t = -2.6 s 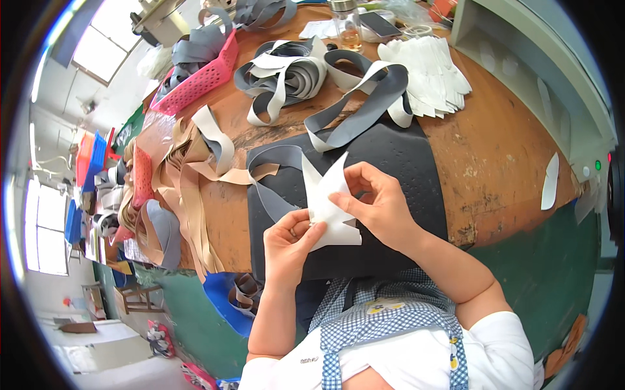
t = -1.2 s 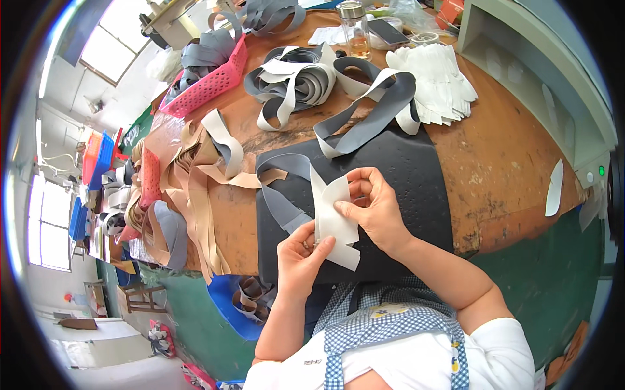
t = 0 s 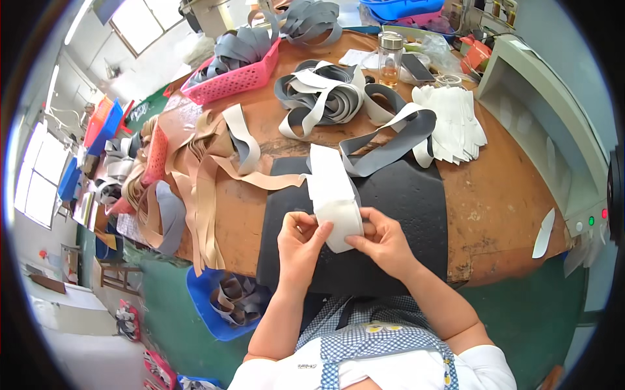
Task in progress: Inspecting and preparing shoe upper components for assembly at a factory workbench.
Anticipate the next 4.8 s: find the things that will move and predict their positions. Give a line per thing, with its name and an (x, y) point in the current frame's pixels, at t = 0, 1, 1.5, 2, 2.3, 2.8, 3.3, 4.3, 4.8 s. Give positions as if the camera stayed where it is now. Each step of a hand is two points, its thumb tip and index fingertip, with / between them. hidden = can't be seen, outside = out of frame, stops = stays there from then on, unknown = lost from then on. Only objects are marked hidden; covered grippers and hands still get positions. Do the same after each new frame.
grey and white leather loop: (332, 195) (343, 213) (353, 214) (354, 213) (358, 215) (336, 223) (341, 230) (343, 221) (344, 223)
left hand: (326, 222)/(312, 221) (349, 233)/(344, 228) (361, 229)/(359, 214) (365, 225)/(363, 213) (368, 228)/(351, 201) (360, 255)/(348, 228) (347, 261)/(342, 241) (350, 250)/(347, 223) (354, 247)/(327, 189)
right hand: (348, 239)/(346, 217) (373, 215)/(353, 230) (356, 254)/(355, 237) (356, 252)/(356, 237) (359, 246)/(355, 233) (359, 266)/(351, 253) (356, 246)/(350, 248) (347, 271)/(343, 253) (353, 272)/(347, 252)

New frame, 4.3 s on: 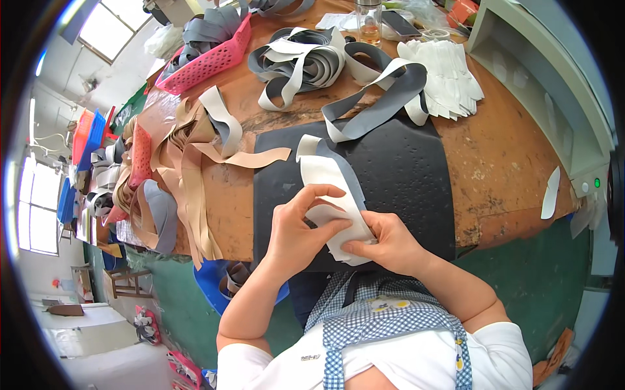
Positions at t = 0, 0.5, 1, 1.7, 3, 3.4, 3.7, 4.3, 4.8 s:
grey and white leather loop: (334, 195) (333, 197) (328, 205) (324, 186) (334, 187) (344, 182) (331, 241) (289, 186) (255, 165)
left hand: (345, 226)/(338, 196) (350, 222)/(311, 162) (355, 216)/(346, 201) (339, 197)/(342, 190) (355, 227)/(352, 211) (347, 234)/(345, 217) (317, 282)/(328, 234) (257, 216)/(231, 178) (322, 242)/(334, 206)
right hand: (345, 250)/(339, 230) (352, 249)/(343, 228) (350, 241)/(348, 216) (354, 180)/(357, 200) (353, 170)/(354, 192) (347, 147)/(340, 169) (407, 137)/(376, 144) (390, 149)/(372, 119) (291, 106)/(282, 104)

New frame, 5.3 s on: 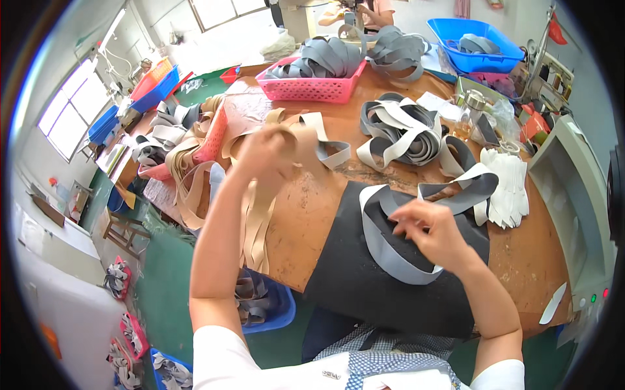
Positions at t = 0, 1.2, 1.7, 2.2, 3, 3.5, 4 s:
grey and white leather loop: (391, 249) (391, 249) (391, 249) (387, 242) (393, 226) (393, 226) (372, 214)
tan leather strip: (305, 151) (434, 235) (485, 243) (451, 346) (432, 287) (431, 281) (429, 263)
left hand: (281, 141)/(288, 140) (419, 244)/(415, 222) (498, 244)/(497, 216) (419, 285)/(423, 270) (405, 284)/(404, 277) (416, 287)/(411, 295) (356, 193)/(341, 185)
right hand: (402, 223)/(392, 218) (456, 252)/(446, 250) (495, 255)/(474, 268) (491, 350)/(465, 342) (427, 300)/(425, 286) (420, 300)/(420, 284) (413, 275)/(418, 261)

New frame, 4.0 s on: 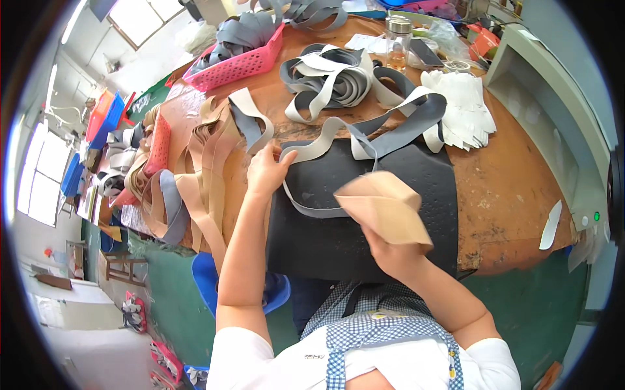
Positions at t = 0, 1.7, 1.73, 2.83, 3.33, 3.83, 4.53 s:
grey and white leather loop: (317, 171) (350, 213) (350, 212) (356, 220) (354, 220) (358, 213) (355, 210)
tan leather strip: (386, 207) (335, 259) (335, 259) (332, 268) (333, 269) (336, 220) (364, 247)
left hand: (293, 155)/(278, 151) (332, 235)/(328, 223) (333, 234)/(329, 222) unknown
right hand: (363, 223)/(363, 207) (357, 222)/(347, 214) (357, 221)/(347, 212) (362, 232)/(353, 223) (360, 234)/(354, 222) (367, 224)/(372, 200) (355, 219)/(354, 203)

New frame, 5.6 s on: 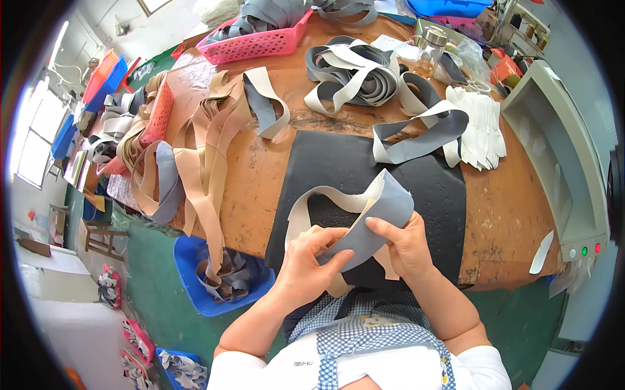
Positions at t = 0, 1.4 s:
grey and white leather loop: (369, 220) (358, 235)
tan leather strip: (381, 255) (363, 211)
left hand: (351, 254)/(349, 236) (342, 259)/(336, 254)

